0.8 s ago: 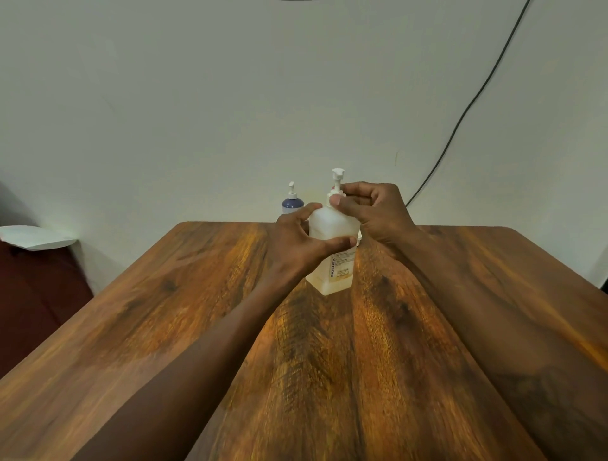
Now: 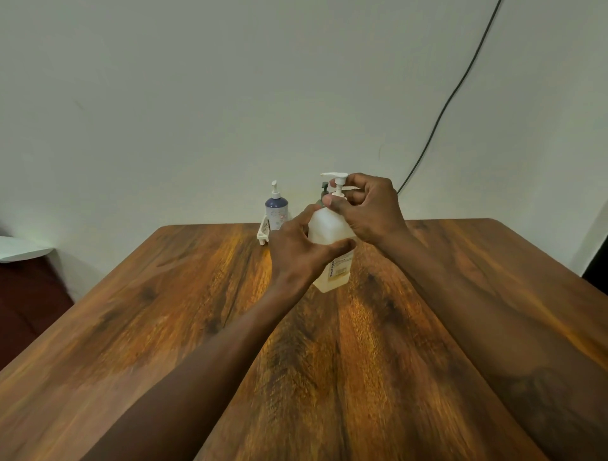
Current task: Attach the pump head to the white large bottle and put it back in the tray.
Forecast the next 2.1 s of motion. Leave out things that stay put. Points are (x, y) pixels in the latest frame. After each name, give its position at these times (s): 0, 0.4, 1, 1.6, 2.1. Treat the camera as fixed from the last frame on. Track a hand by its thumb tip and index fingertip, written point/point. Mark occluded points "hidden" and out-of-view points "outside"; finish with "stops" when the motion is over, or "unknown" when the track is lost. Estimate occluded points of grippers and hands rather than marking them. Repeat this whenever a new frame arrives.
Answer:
large translucent white bottle: (332, 248) (333, 250) (347, 248) (379, 188) (393, 191)
white pump head: (338, 185) (333, 186) (350, 187) (384, 148) (399, 166)
left hand: (353, 235)/(327, 203) (344, 244)/(330, 207) (355, 233)/(341, 205) (391, 185)/(371, 163) (404, 191)/(391, 177)
right hand: (325, 198)/(335, 180) (336, 188)/(327, 175) (330, 184)/(343, 186) (381, 164)/(389, 154) (394, 172)/(403, 170)

